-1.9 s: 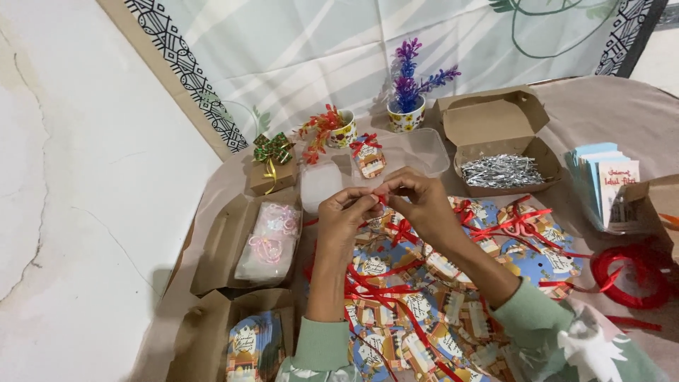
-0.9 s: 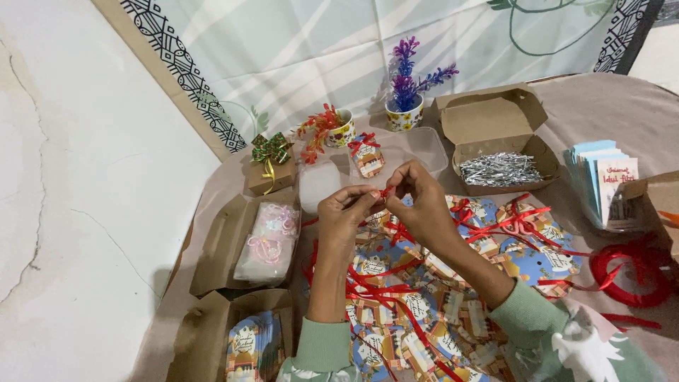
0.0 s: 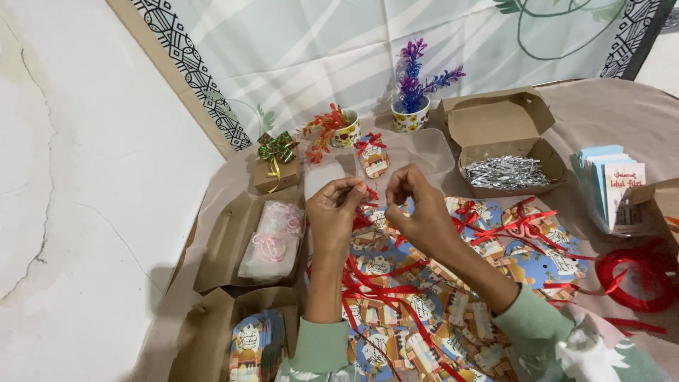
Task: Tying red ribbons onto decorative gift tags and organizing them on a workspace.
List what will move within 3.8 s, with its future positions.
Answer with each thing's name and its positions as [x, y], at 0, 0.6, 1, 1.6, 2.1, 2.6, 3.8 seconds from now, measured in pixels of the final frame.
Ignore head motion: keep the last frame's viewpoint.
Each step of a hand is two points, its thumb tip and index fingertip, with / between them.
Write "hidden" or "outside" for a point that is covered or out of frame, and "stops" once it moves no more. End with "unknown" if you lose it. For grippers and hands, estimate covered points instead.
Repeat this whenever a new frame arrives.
short red ribbon: [371, 194] [382, 191] [381, 189] [387, 192] [393, 195] [389, 187] [387, 187]
left hand: [365, 185]/[363, 179] [375, 185]/[372, 179] [376, 184]/[372, 179] [389, 190]/[377, 174] [389, 200]/[380, 176] [387, 195]/[376, 173] [391, 197]/[382, 176]
right hand: [388, 209]/[389, 190] [389, 199]/[387, 187] [389, 194]/[384, 182] [390, 187]/[385, 183] [392, 189]/[387, 188] [390, 190]/[383, 172] [395, 186]/[390, 182]

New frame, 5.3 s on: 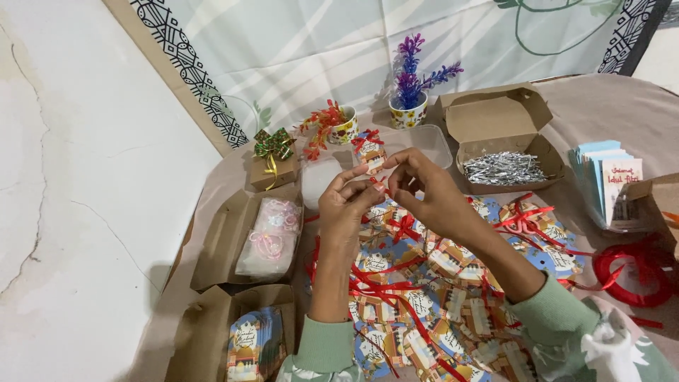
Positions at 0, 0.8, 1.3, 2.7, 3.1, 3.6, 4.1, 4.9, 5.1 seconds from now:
short red ribbon: [379, 186] [387, 190] [387, 192] [392, 196] [391, 191] [386, 191] [387, 189] [391, 201] [392, 198]
left hand: [383, 187]/[368, 168] [391, 191]/[373, 166] [387, 193]/[369, 163] [383, 201]/[365, 157] [392, 196]/[377, 166] [389, 195]/[374, 164] [388, 194]/[367, 163] [390, 208]/[375, 167] [391, 206]/[366, 163]
right hand: [392, 196]/[383, 166] [393, 178]/[391, 187] [395, 177]/[390, 186] [392, 185]/[389, 188] [393, 187]/[385, 186] [394, 186]/[392, 174] [388, 178]/[381, 177] [385, 193]/[384, 199] [390, 191]/[390, 198]

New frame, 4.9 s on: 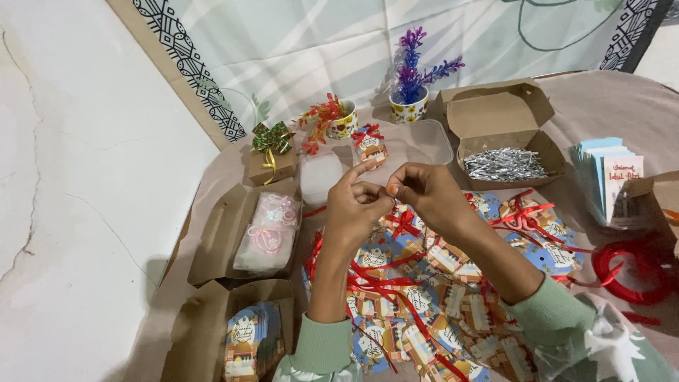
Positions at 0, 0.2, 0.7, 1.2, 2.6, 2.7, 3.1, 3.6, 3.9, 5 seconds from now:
left hand: [392, 202]/[376, 161] [393, 200]/[367, 157] [371, 221]/[359, 204] [363, 242]/[351, 227] [388, 213]/[392, 216] [386, 214]/[390, 212] [372, 208]/[371, 204] [381, 205]/[389, 202] [380, 205]/[389, 192] [365, 180]/[369, 189]
right hand: [387, 187]/[385, 193] [392, 185]/[391, 193] [411, 197]/[410, 199] [411, 201]/[404, 195] [410, 198]/[404, 195] [414, 194]/[408, 195] [406, 199]/[402, 204] [408, 194]/[404, 191] [412, 193]/[408, 189] [408, 201]/[413, 203]

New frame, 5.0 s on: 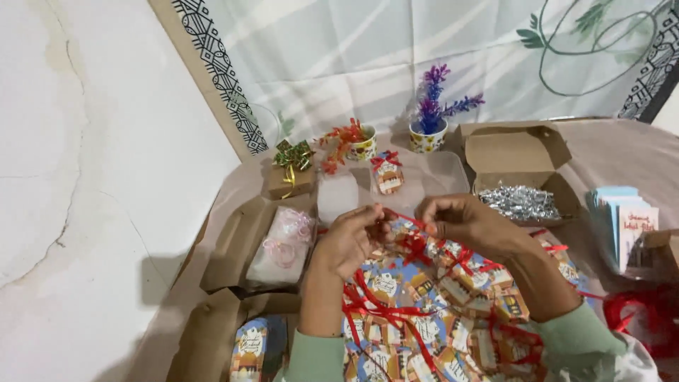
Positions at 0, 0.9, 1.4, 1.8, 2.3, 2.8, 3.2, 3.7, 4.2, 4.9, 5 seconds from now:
short red ribbon: [403, 218] [399, 209] [402, 201] [402, 201] [404, 203] [399, 206] [399, 210] [396, 213] [396, 211] [401, 215] [400, 216]
left hand: [382, 207]/[385, 216] [388, 199]/[391, 200] [396, 204]/[396, 200] [396, 205]/[394, 200] [402, 209]/[398, 203] [400, 211]/[394, 203] [399, 217]/[396, 208] [400, 224]/[397, 214] [397, 212]/[397, 208] stops
right hand: [423, 232]/[428, 235] [416, 203]/[413, 201] [411, 204]/[408, 199] [408, 206]/[406, 198] [413, 207]/[415, 199] [406, 210]/[403, 205] [401, 214]/[399, 208] [402, 217]/[398, 212] [400, 215]/[399, 204] [400, 221]/[394, 209] [399, 220]/[394, 210]

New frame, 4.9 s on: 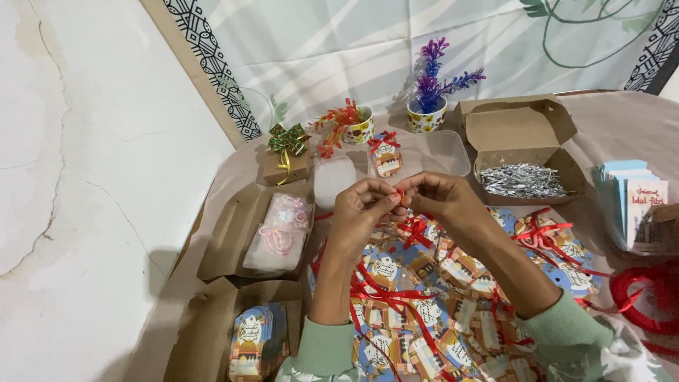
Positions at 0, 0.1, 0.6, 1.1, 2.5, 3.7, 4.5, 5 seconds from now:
right hand: [398, 202]/[393, 189] [398, 201]/[393, 191] [399, 199]/[397, 194] [405, 196]/[397, 195] [403, 201]/[398, 195] [405, 197]/[406, 191] [405, 199]/[402, 195] [421, 187]/[406, 186]

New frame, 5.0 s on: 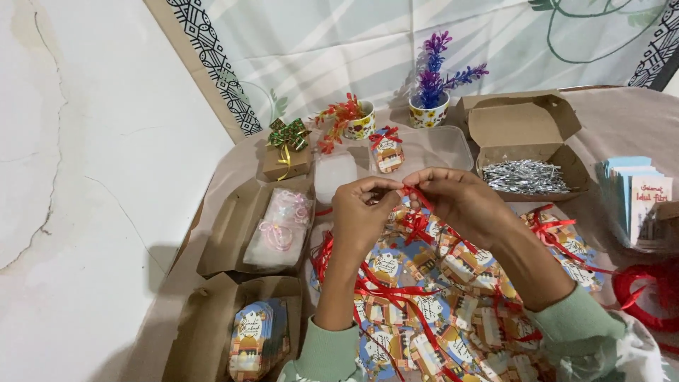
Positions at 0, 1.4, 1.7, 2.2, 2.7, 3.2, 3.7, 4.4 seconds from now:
right hand: [423, 184]/[408, 182] [402, 190]/[400, 181] [407, 187]/[399, 179] [408, 190]/[405, 181] [417, 185]/[413, 178] [419, 183]/[411, 181] [406, 197]/[401, 192] [411, 189]/[410, 183]

